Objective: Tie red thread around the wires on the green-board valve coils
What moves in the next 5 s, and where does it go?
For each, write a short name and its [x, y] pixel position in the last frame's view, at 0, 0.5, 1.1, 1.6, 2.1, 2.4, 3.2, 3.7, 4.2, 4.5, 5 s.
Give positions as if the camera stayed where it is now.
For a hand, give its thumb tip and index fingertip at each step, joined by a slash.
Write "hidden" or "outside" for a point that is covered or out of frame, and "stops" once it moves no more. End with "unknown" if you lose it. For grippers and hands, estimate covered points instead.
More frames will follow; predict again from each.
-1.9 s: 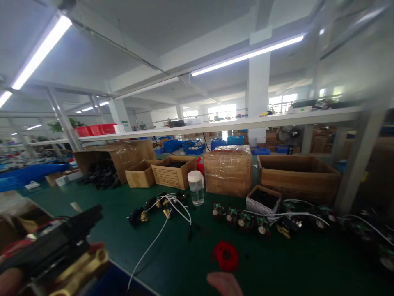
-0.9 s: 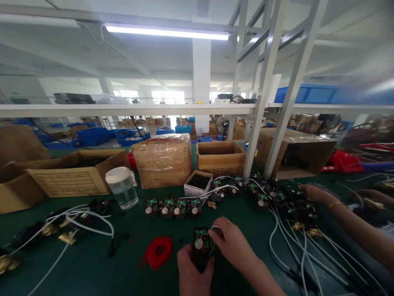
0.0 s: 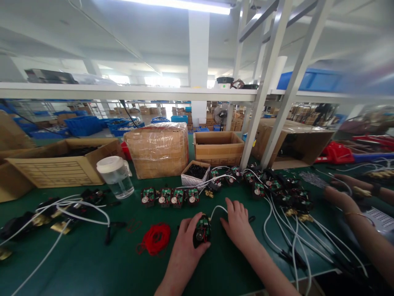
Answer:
short piece of red thread: hidden hidden hidden hidden [152, 236] [147, 228] [147, 220] [147, 217] [139, 214] [163, 216] [179, 227]
left hand: [203, 243]/[202, 214] [203, 239]/[202, 215] [148, 246]/[152, 247] [134, 246]/[139, 250] [146, 240]/[156, 237] [144, 228]/[148, 229] [147, 218]/[149, 220] [147, 217]/[151, 218] [143, 206]/[142, 209] [156, 219]/[156, 222] [178, 226]/[178, 226]
right hand: [226, 217]/[225, 200] [215, 226]/[203, 218] [217, 221]/[212, 214] [218, 221]/[212, 214] [218, 222]/[212, 215] [218, 222]/[212, 215] [218, 221]/[212, 215] [192, 248]/[177, 238] [160, 273]/[150, 252] [184, 235]/[173, 219] [183, 241]/[179, 231]

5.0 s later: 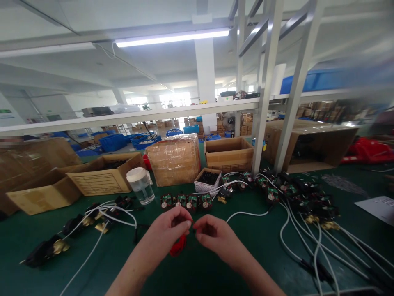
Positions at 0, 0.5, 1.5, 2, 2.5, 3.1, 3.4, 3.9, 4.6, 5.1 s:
short piece of red thread: [193, 226] [209, 235] [219, 244] [216, 247] [216, 248] [220, 245] [217, 231] [214, 228] [213, 225] [213, 225]
left hand: [192, 224]/[192, 225] [198, 226]/[208, 236] [213, 243]/[215, 242] [202, 234]/[212, 247] [218, 245]/[215, 251] [217, 249]/[217, 249] [213, 239]/[213, 236] [212, 234]/[211, 234] [211, 225]/[208, 228] [210, 226]/[208, 229]
right hand: [197, 239]/[194, 230] [217, 238]/[212, 237] [223, 235]/[219, 248] [226, 234]/[218, 248] [221, 255]/[216, 248] [228, 248]/[224, 245] [225, 231]/[220, 228] [223, 227]/[218, 225] [224, 228]/[215, 221] [220, 224]/[216, 222]

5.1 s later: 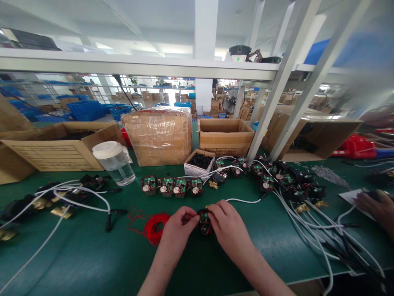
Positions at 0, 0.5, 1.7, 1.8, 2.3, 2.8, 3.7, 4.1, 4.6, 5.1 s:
left hand: [200, 216]/[198, 218] [196, 214]/[198, 212] [201, 214]/[207, 212] [201, 214]/[207, 213] [203, 212]/[207, 214] [201, 212]/[207, 213] [198, 210]/[204, 210] [199, 215]/[202, 213] stops
right hand: [212, 214]/[207, 212] [222, 208]/[216, 206] [216, 216]/[211, 220] [216, 216]/[212, 221] [217, 216]/[215, 216] [217, 214]/[217, 216] [212, 207]/[211, 210] [209, 212]/[208, 211] stops

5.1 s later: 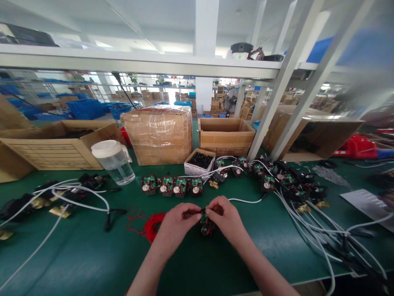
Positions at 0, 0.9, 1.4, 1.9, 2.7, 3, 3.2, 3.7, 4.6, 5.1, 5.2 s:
left hand: [200, 215]/[201, 212] [201, 211]/[201, 212] [199, 214]/[200, 212] [199, 215]/[201, 212] [197, 220]/[200, 211] [196, 228]/[199, 211] [199, 232]/[199, 211] [204, 235]/[200, 212] [200, 212]/[202, 212] stops
right hand: [208, 211]/[210, 211] [209, 210]/[210, 211] [214, 210]/[210, 210] [214, 214]/[210, 211] [214, 217]/[210, 210] [219, 229]/[211, 209] [219, 233]/[211, 209] [216, 237]/[210, 210] [209, 211]/[207, 213] [215, 212]/[212, 214] [216, 213]/[212, 213]

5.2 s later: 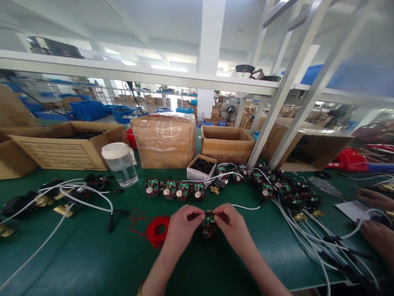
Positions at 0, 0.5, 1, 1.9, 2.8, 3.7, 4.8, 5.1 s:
small black plastic cap: hidden hidden hidden hidden hidden hidden [210, 173] [225, 225]
left hand: [202, 216]/[204, 216] [203, 215]/[205, 216] [203, 215]/[204, 216] [203, 213]/[204, 216] [202, 214]/[203, 217] [193, 210]/[199, 207] [214, 236]/[205, 215] [211, 232]/[205, 216]
right hand: [218, 217]/[214, 217] [220, 225]/[212, 214] [212, 216]/[208, 215] [212, 216]/[211, 216] [219, 223]/[211, 214] [216, 180]/[214, 184] [210, 175]/[209, 174] [227, 226]/[227, 224]

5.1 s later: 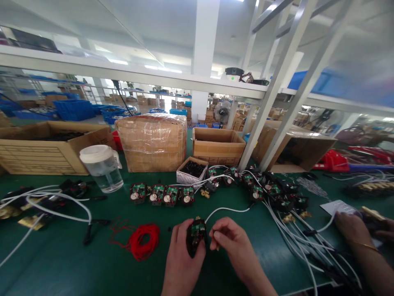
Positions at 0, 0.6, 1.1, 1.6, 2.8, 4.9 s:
small black plastic cap: [212, 233] [217, 240] [203, 235] [202, 237] hidden hidden
left hand: [198, 240]/[193, 223] [197, 239]/[194, 224] [197, 239]/[194, 223] [196, 241]/[195, 223] [197, 237]/[191, 222] [33, 228]/[29, 224]
right hand: [215, 234]/[215, 232] [218, 245]/[216, 237] [209, 240]/[202, 237] [209, 239]/[204, 242] [235, 218]/[226, 213] unknown

